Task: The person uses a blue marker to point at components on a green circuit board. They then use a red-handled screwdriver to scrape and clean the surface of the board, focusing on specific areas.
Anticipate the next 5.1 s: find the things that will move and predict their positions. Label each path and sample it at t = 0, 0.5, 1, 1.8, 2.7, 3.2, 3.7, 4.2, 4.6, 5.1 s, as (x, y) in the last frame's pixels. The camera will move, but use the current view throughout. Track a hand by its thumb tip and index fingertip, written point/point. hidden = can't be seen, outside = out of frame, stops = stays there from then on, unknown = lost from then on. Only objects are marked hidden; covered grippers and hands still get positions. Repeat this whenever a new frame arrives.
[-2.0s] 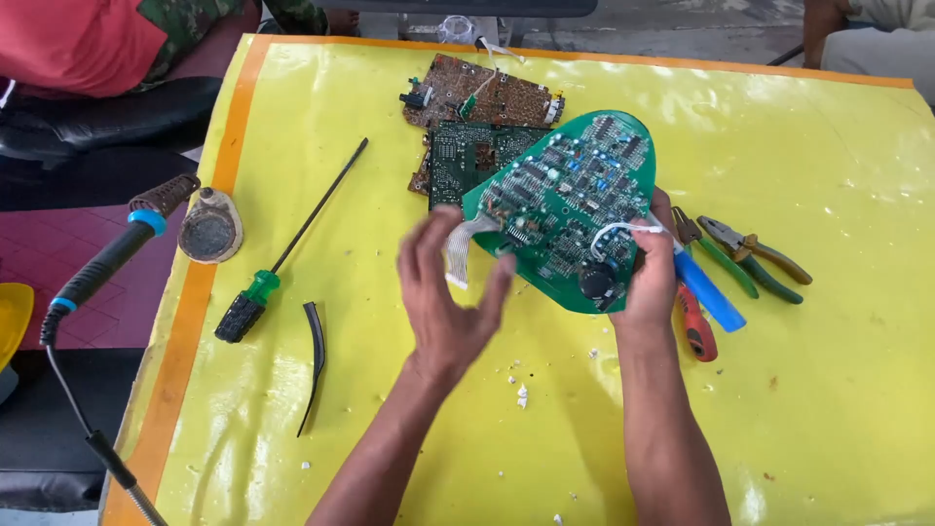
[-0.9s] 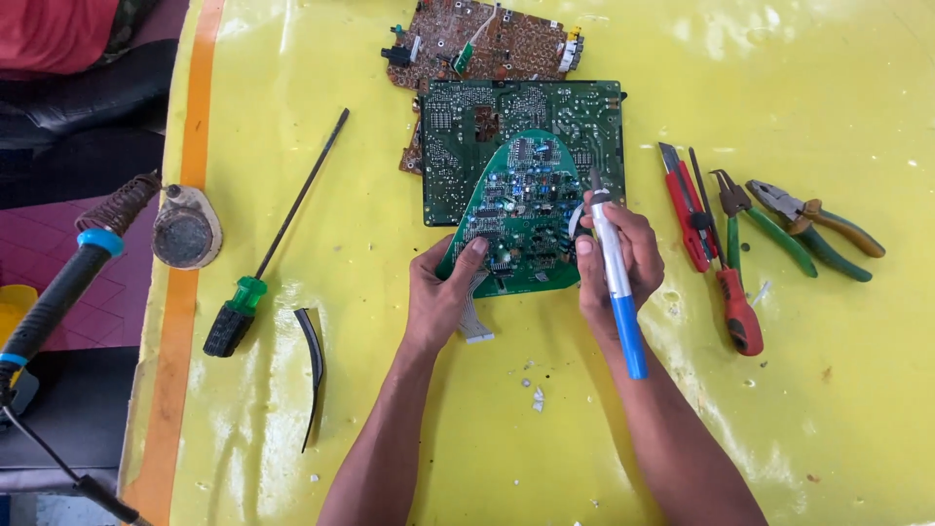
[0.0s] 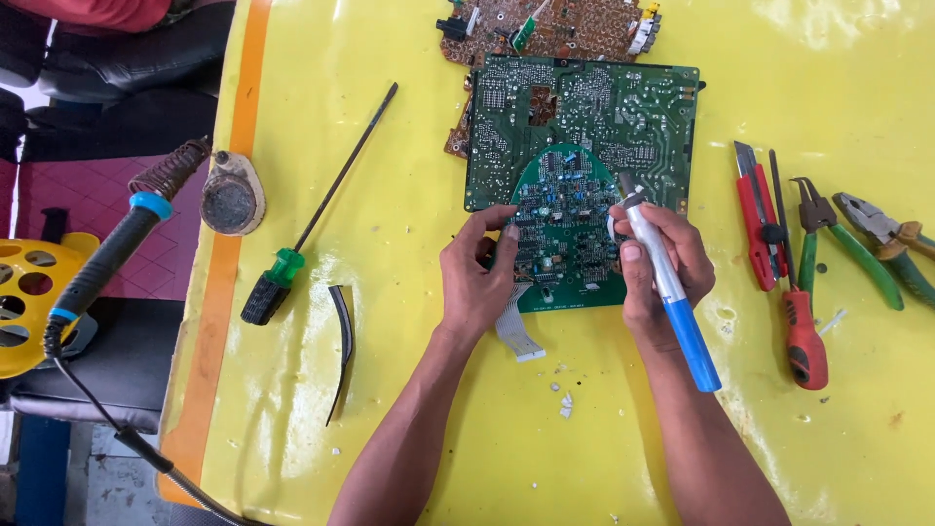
blue and silver marker-like tool: (669, 285) (677, 288) (669, 283) (660, 281) (678, 273) (675, 272) (677, 269) (695, 268) (712, 267) (714, 267)
left hand: (510, 233)/(515, 208) (520, 226)/(520, 208) (519, 223)/(516, 207) (521, 223)/(519, 213) (522, 224)/(520, 206) (524, 224)/(523, 209) (537, 205)/(528, 197) (521, 214)/(524, 192) (518, 200)/(527, 188) (523, 199)/(528, 187)
right hand: (626, 245)/(637, 209) (630, 241)/(644, 211) (586, 235)/(591, 214) (583, 242)/(590, 227) (599, 236)/(602, 226) (599, 236)/(605, 226) (599, 237)/(603, 227) (606, 239)/(607, 228) (620, 237)/(619, 227) (621, 236)/(620, 226)

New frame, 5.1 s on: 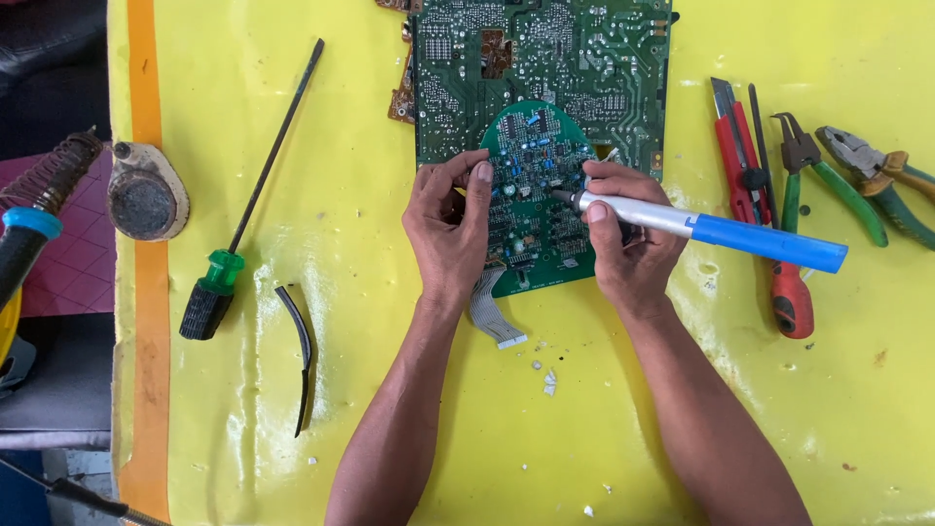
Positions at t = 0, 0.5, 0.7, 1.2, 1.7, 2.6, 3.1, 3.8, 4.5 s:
blue and silver marker-like tool: (697, 226) (688, 241) (680, 247) (683, 253) (689, 250) (697, 248) (691, 239) (698, 250) (692, 252)
left hand: (480, 169)/(484, 154) (496, 173)/(489, 152) (492, 172)/(486, 151) (491, 172)/(484, 153) (502, 178)/(492, 153) (504, 180)/(495, 157) (505, 182)/(493, 162) (504, 181)/(496, 163) (507, 181)/(500, 168)
right hand: (593, 202)/(591, 190) (591, 201)/(593, 192) (587, 207)/(588, 200) (588, 208)/(592, 198) (599, 198)/(603, 180) (606, 196)/(612, 176) stops

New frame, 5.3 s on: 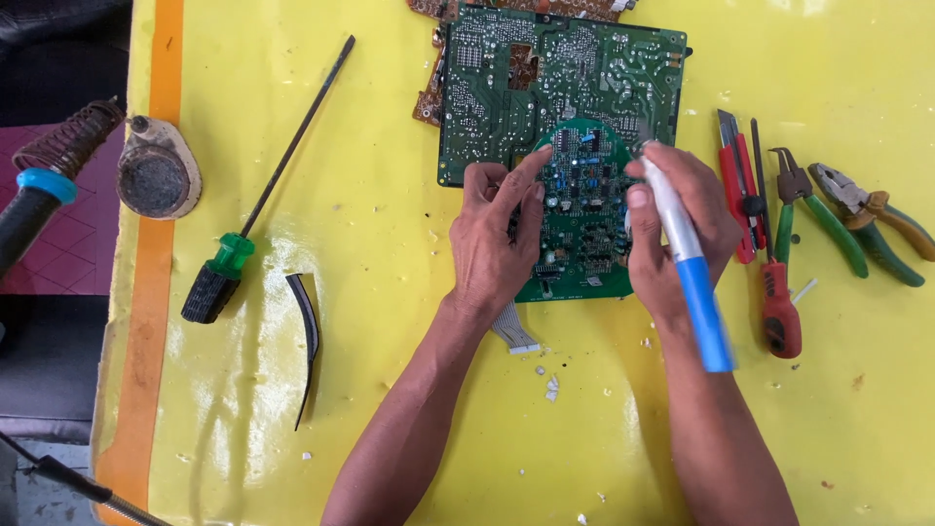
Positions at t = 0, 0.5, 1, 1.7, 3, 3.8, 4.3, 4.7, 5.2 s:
small rounded green circuit board with ribbon cable: (581, 212) (577, 215) (576, 219) (576, 221) (582, 228) stops
blue and silver marker-like tool: (690, 260) (647, 204) (640, 203) (630, 194) (658, 185) (711, 232) (721, 225) (707, 233) (716, 234)
left hand: (532, 188)/(549, 148) (537, 188)/(550, 153) (537, 185)/(547, 158) (531, 190)/(554, 159) (528, 205)/(576, 171) (538, 193)/(538, 176) (545, 193)/(551, 175) (554, 188)/(549, 179) (554, 187)/(552, 180)
right hand: (638, 186)/(647, 153) (580, 154)/(615, 109) (575, 158)/(609, 107) (569, 159)/(604, 110) (587, 141)/(617, 103) (614, 202)/(620, 181) (623, 198)/(625, 185) stops

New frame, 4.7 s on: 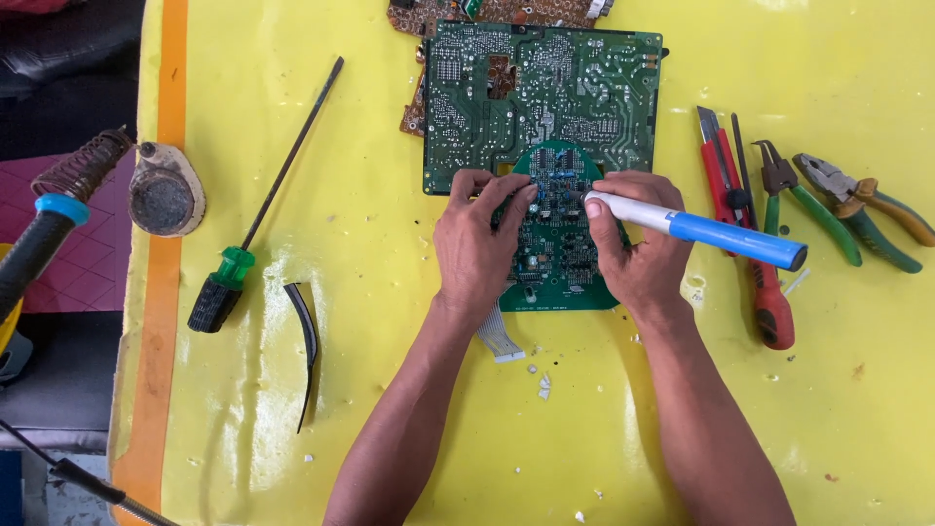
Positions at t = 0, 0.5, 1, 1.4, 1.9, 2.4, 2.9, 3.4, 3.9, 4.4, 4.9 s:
blue and silver marker-like tool: (684, 225) (694, 224) (697, 233) (663, 241) (672, 207) (668, 215) (657, 243) (706, 262) (685, 337) stops
right hand: (591, 201)/(596, 188) (596, 199)/(599, 187) (604, 199)/(608, 183) (598, 192)/(604, 172) (594, 184)/(601, 172) (592, 183)/(601, 170) (596, 184)/(604, 168) (646, 191)/(656, 165) (773, 253)/(755, 223) (745, 259)/(749, 216) (740, 211)/(748, 197)

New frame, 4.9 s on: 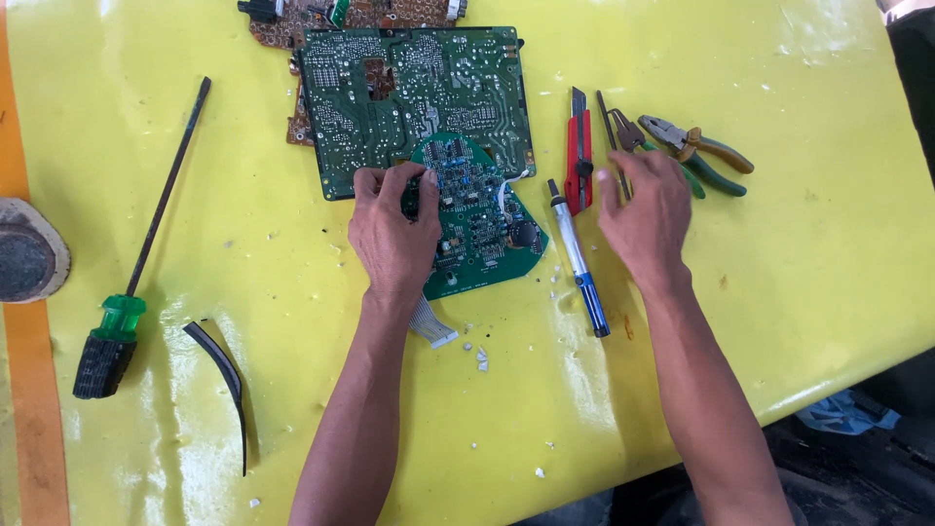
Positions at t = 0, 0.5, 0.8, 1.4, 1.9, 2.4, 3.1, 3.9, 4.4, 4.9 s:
red-handled screwdriver: (614, 146) (630, 176) (671, 174) (627, 229) (624, 245) (567, 199) (618, 194) (606, 189) (622, 191) (604, 204)
left hand: (428, 176)/(424, 171) (429, 176)/(425, 172) (428, 175)/(422, 173) (429, 173)/(423, 172) (429, 173)/(423, 173) (431, 173)/(422, 169) (448, 180)/(427, 166) (451, 179)/(437, 169) (449, 176)/(444, 177) (446, 174)/(443, 174)
right hand: (608, 169)/(611, 156) (636, 190)/(637, 176) (693, 165)/(662, 126) (609, 186)/(566, 159) (628, 215)/(583, 193) (525, 173)/(526, 157) (560, 172)/(549, 164) (557, 174)/(527, 175) (554, 184)/(536, 178) (546, 187)/(535, 184)

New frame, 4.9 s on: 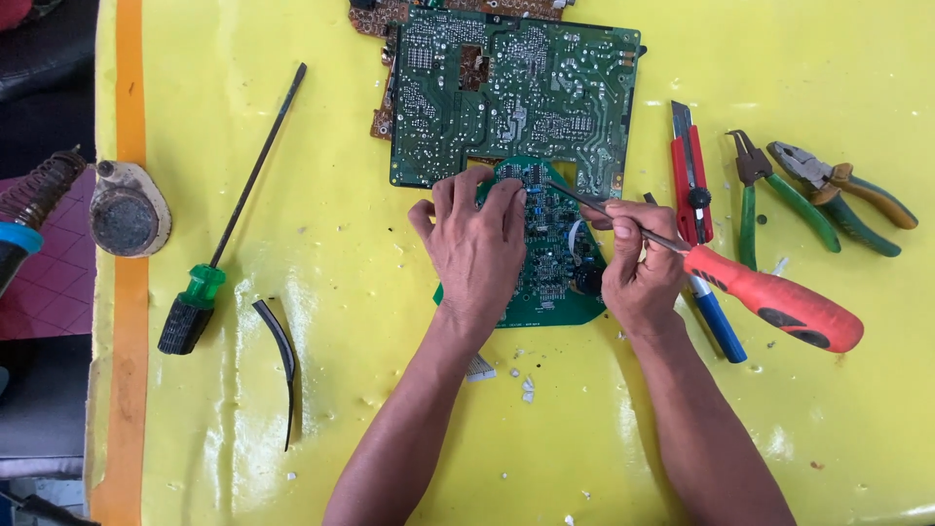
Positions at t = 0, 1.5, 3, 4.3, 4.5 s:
red-handled screwdriver: (700, 260) (693, 265) (675, 276) (675, 275) (681, 283)
left hand: (518, 192)/(515, 190) (546, 189)/(518, 195) (515, 212)/(510, 191) (518, 194)/(514, 193) (523, 194)/(518, 194)
right hand: (632, 221)/(619, 213) (622, 223)/(613, 214) (610, 229)/(598, 219) (607, 231)/(591, 224) (615, 237)/(601, 227)

